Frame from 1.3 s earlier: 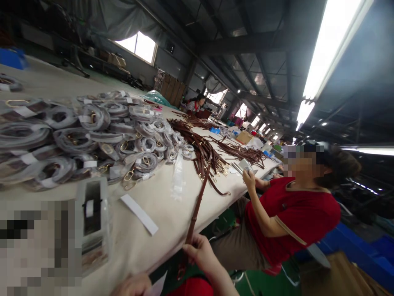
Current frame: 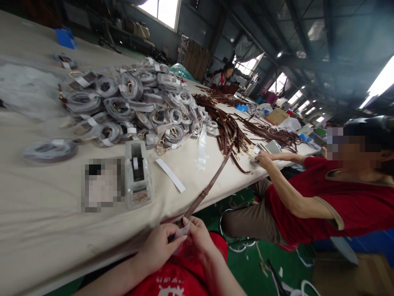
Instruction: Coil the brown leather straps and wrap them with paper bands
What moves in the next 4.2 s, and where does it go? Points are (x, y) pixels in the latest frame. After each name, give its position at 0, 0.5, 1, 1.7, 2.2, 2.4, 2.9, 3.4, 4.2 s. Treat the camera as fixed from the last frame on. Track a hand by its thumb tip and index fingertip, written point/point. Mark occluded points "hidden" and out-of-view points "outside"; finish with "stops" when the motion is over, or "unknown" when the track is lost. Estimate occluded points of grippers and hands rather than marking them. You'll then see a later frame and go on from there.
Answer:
translucent plastic sleeve: (182, 232) (184, 240) (183, 254) (183, 243) (188, 241) (189, 242) (179, 243) (176, 235) (182, 245)
left hand: (184, 236)/(179, 246) (185, 242)/(179, 254) (185, 253)/(178, 264) (187, 244)/(181, 254) (189, 243)/(185, 253) (189, 245)/(186, 255) (178, 242)/(179, 250) (182, 232)/(181, 242) (173, 247)/(176, 254)
right hand: (184, 218)/(187, 230) (193, 212)/(188, 221) (197, 209)/(197, 208) (191, 216)/(193, 215) (190, 216)/(193, 218) (192, 216)/(193, 220) (190, 224)/(190, 218) (191, 222)/(192, 218) (200, 205)/(192, 215)

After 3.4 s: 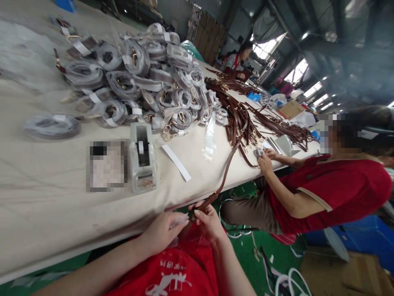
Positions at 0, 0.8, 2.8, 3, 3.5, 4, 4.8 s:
brown leather strap with gold clasps: (214, 196) (215, 188) (211, 191) (223, 192) (218, 188) (224, 195) (275, 200)
translucent plastic sleeve: (180, 223) (186, 232) (179, 228) (173, 221) (185, 214) (188, 215) (186, 240)
left hand: (187, 221)/(185, 229) (177, 234)/(179, 241) (179, 232)/(187, 226) (180, 218)/(186, 217) (195, 202)/(196, 203) (195, 208)/(192, 215) (196, 232)/(196, 238)
right hand: (196, 212)/(197, 208) (206, 196)/(196, 204) (189, 218)/(184, 213) (204, 211)/(199, 216) (190, 220)/(192, 223) (209, 213)/(199, 218) (269, 207)/(259, 222)

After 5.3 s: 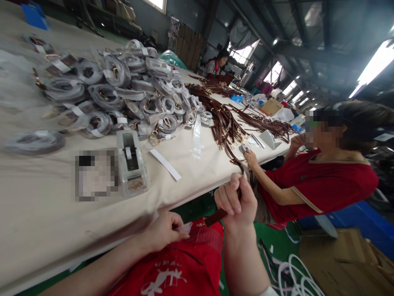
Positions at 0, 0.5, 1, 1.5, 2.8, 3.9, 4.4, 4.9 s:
brown leather strap with gold clasps: (243, 171) (235, 168) (236, 170) (232, 168) (227, 166) (220, 172) (205, 174) (215, 177)
translucent plastic sleeve: (185, 229) (187, 229) (188, 230) (191, 232) (190, 230) (181, 233) (178, 223) (178, 225)
left hand: (189, 236)/(180, 237) (193, 237)/(184, 235) (193, 239)/(184, 236) (196, 242)/(187, 239) (196, 239)/(187, 235) (191, 215)/(194, 235) (183, 208)/(187, 223) (185, 209)/(187, 232)
right hand: (241, 176)/(234, 190) (234, 175)/(230, 188) (235, 174)/(231, 187) (235, 172)/(232, 184) (232, 173)/(229, 185) (218, 176)/(207, 183) (206, 181)/(193, 187) (215, 182)/(203, 183)

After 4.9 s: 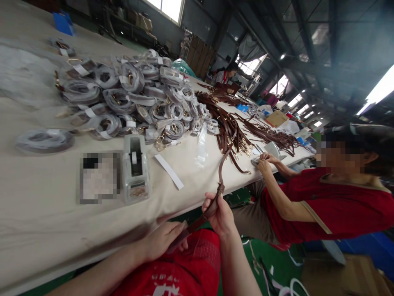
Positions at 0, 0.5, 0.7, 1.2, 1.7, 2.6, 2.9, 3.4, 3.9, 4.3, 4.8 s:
brown leather strap with gold clasps: (220, 189) (210, 195) (210, 196) (211, 199) (209, 201) (210, 199) (206, 199) (201, 200) (207, 195) stops
translucent plastic sleeve: (178, 239) (178, 236) (179, 237) (178, 226) (179, 227) (178, 243) (178, 244) (179, 236) (178, 234) (178, 232) (179, 230)
left hand: (187, 222)/(186, 247) (184, 220)/(189, 238) (185, 222)/(188, 243) (190, 225)/(184, 237) (191, 227)/(183, 243) (185, 231)/(185, 254) (185, 232)/(185, 255) (186, 222)/(186, 243) (184, 220)/(184, 242) stops
right hand: (220, 196)/(207, 195) (204, 201)/(193, 202) (204, 204)/(193, 206) (191, 220)/(190, 221) (187, 222)/(187, 224) (205, 207)/(202, 210) (202, 207)/(198, 211) (190, 221)/(189, 223) (199, 209)/(197, 211) (192, 214)/(192, 220) (193, 220)/(196, 212)

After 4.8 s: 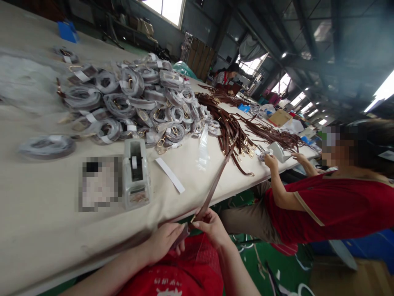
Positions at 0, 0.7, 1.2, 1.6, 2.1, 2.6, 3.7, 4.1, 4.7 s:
brown leather strap with gold clasps: (208, 199) (219, 201) (215, 201) (219, 199) (210, 196) (206, 198) (214, 199) (211, 202) (212, 199)
translucent plastic sleeve: (181, 237) (187, 232) (188, 233) (191, 232) (186, 226) (184, 228) (187, 229) (182, 233) (187, 229)
left hand: (187, 223)/(184, 247) (191, 243)/(185, 241) (193, 244)/(185, 242) (197, 244)/(190, 242) (196, 232)/(190, 237) (192, 234)/(187, 236) (193, 231)/(194, 234) (190, 235)/(193, 232) (189, 232)/(195, 232)
right hand: (195, 226)/(198, 217) (206, 227)/(209, 221) (201, 230)/(204, 225) (208, 220)/(205, 223) (201, 219)/(200, 228) (196, 230)/(191, 233) (202, 221)/(201, 222) (194, 234)/(193, 230) (199, 229)/(197, 227)

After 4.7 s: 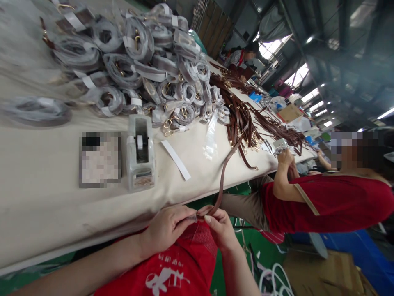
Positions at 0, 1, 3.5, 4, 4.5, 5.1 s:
brown leather strap with gold clasps: (220, 191) (216, 191) (252, 203) (310, 201) (270, 209) (187, 230)
translucent plastic sleeve: (192, 217) (192, 222) hidden (260, 212) (252, 231) (194, 226)
left hand: (194, 221)/(199, 220) (201, 230)/(195, 234) unknown
right hand: (206, 219)/(203, 217) (206, 217)/(201, 212) (275, 179)/(246, 170) (383, 187)/(325, 157) (307, 183)/(249, 166) (197, 220)/(189, 214)

